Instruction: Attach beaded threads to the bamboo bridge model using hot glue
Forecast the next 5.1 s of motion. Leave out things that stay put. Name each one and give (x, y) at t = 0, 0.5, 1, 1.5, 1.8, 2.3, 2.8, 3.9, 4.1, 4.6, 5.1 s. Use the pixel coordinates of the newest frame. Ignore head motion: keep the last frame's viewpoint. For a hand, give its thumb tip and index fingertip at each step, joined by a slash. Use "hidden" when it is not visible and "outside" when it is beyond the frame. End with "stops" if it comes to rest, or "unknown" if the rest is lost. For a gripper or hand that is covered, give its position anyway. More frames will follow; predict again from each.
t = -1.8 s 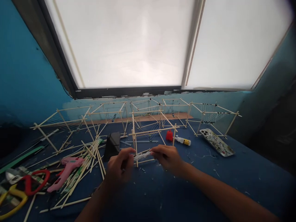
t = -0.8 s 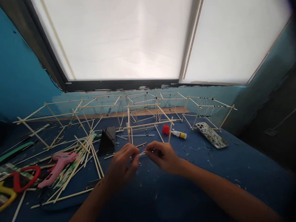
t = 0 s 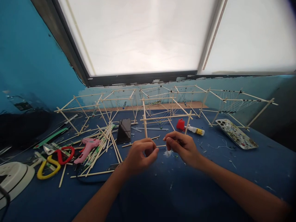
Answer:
tangled bundle of white thread: (167, 153) (162, 156) (161, 155) (160, 153) (159, 154) (158, 155) (157, 156) (193, 193) outside outside (151, 185)
left hand: (159, 150)/(151, 158) (164, 151)/(164, 150) (161, 145)/(163, 146) (160, 145)/(163, 146) (161, 147)/(164, 148) (161, 146)/(164, 146) (162, 147)/(164, 149) (191, 162)/(191, 162) (187, 203)/(191, 196) (144, 206)/(147, 194) (87, 180)/(84, 184)
right hand: (167, 141)/(164, 143) (170, 136)/(166, 138) (172, 131)/(170, 133) (165, 146)/(161, 143) (165, 148)/(162, 145) (165, 146)/(164, 144) (164, 148)/(163, 147) (194, 148)/(196, 150) (227, 165)/(226, 165) (231, 188)/(232, 190) (204, 169)/(206, 174)

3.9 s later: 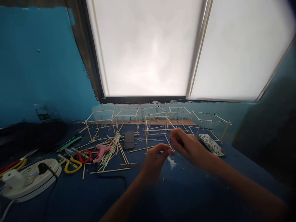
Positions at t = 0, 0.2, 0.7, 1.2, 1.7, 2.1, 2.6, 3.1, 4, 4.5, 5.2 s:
tangled bundle of white thread: (172, 162) (166, 176) (150, 185) (152, 170) (148, 169) (164, 173) (150, 165) (171, 165) (154, 170) (162, 179) (158, 171)
left hand: (171, 150)/(173, 152) (167, 162)/(171, 165) (149, 173)/(150, 172) (112, 167)/(111, 168) (135, 165)/(137, 159) (164, 170)/(166, 171) (147, 161)/(146, 162) (167, 174)/(169, 168) (153, 168)/(154, 170) (163, 173)/(164, 174) (154, 163)/(155, 166)
right hand: (172, 142)/(173, 142) (181, 146)/(181, 146) (188, 161)/(189, 162) (183, 161)/(184, 165) (177, 164)/(178, 168) (180, 162)/(181, 166) (183, 162)/(185, 167) (178, 160)/(179, 164) (188, 163)/(188, 166) (180, 180)/(177, 177) (175, 181)/(175, 190)

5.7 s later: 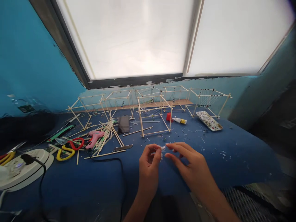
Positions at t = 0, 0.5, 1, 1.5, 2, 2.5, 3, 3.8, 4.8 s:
tangled bundle of white thread: (162, 150) (161, 153) (166, 154) (173, 152) (189, 145) (192, 144) (182, 149) (159, 132) (155, 146)
left hand: (160, 149)/(160, 150) (153, 147)/(154, 148) (137, 141)/(137, 144) (130, 137)/(127, 141) (135, 144)/(137, 146) (127, 148)/(123, 151) (111, 130)/(106, 145) (114, 122)/(108, 133) (121, 133)/(119, 141)
right hand: (170, 153)/(166, 146) (171, 149)/(168, 153) (177, 149)/(175, 154) (185, 143)/(183, 146) (190, 136)/(192, 136) (192, 141)/(189, 134) (187, 145)/(184, 141) (190, 128)/(190, 135) (190, 119)/(189, 124)

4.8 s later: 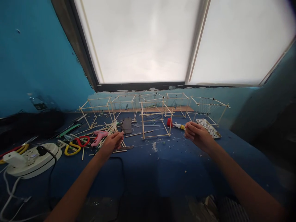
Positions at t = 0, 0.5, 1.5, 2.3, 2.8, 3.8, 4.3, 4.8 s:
tangled bundle of white thread: (155, 147) (164, 157) (167, 155) (167, 152) (167, 154) (157, 154) (159, 152) (170, 151)
left hand: (125, 132)/(123, 140) (149, 190)/(148, 191) (146, 193)/(150, 184) (168, 157)/(166, 147) (170, 154)/(170, 147) (157, 146)/(158, 153) (156, 147)/(154, 157) (172, 146)/(175, 146)
right hand: (188, 125)/(187, 129) (190, 135)/(196, 145) (190, 141)/(190, 134) (169, 148)/(169, 151) (167, 138)/(167, 140) (182, 126)/(182, 128) (185, 113)/(186, 116) (171, 115)/(171, 118)

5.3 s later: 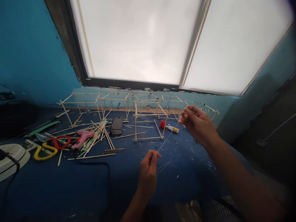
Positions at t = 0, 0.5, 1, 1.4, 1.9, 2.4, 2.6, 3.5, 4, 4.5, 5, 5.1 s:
tangled bundle of white thread: (158, 166) (163, 155) (165, 168) (166, 174) (163, 164) (159, 173) (160, 175) (158, 170) (151, 160) (159, 159) (157, 161) (157, 162)
left hand: (156, 153)/(160, 160) (163, 156)/(163, 149) (167, 152)/(169, 152) (168, 153)/(171, 158) (165, 152)/(168, 152) (163, 151)/(166, 153) (164, 154)/(166, 155) (153, 151)/(156, 153) (123, 142)/(125, 145) (135, 145)/(135, 136) (158, 147)/(159, 152) (157, 146)/(158, 152)
right hand: (184, 109)/(185, 112) (181, 112)/(182, 115) (173, 110)/(172, 112) (161, 119)/(160, 118) (168, 153)/(166, 153) (167, 157)/(163, 154) (166, 157)/(163, 158) (168, 152)/(168, 157) (169, 147)/(170, 153) (166, 145)/(165, 150) (162, 149)/(162, 155) (163, 150)/(163, 156)

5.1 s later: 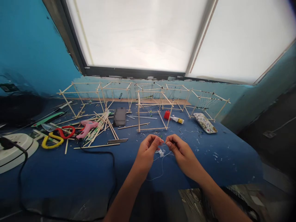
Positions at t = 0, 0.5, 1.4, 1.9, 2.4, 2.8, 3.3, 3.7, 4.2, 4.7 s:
tangled bundle of white thread: (161, 152) (159, 157) (146, 166) (153, 165) (159, 161) (160, 170) (163, 162) (161, 163) (163, 161) (165, 159)
left hand: (161, 137)/(162, 142) (159, 135)/(157, 141) (159, 139)/(160, 144) (166, 145)/(168, 148) (166, 144)/(168, 144) (166, 146)/(169, 146) (164, 146)/(168, 146) (159, 146)/(161, 147) (159, 149)/(162, 148) (165, 149)/(166, 148)
right hand: (167, 141)/(167, 147) (169, 137)/(171, 142) (171, 131)/(171, 135) (161, 129)/(158, 128) (168, 145)/(165, 145) (169, 146)/(166, 146) (167, 144)/(166, 147) (176, 141)/(174, 142) (168, 148)/(167, 151) (168, 144)/(167, 148)

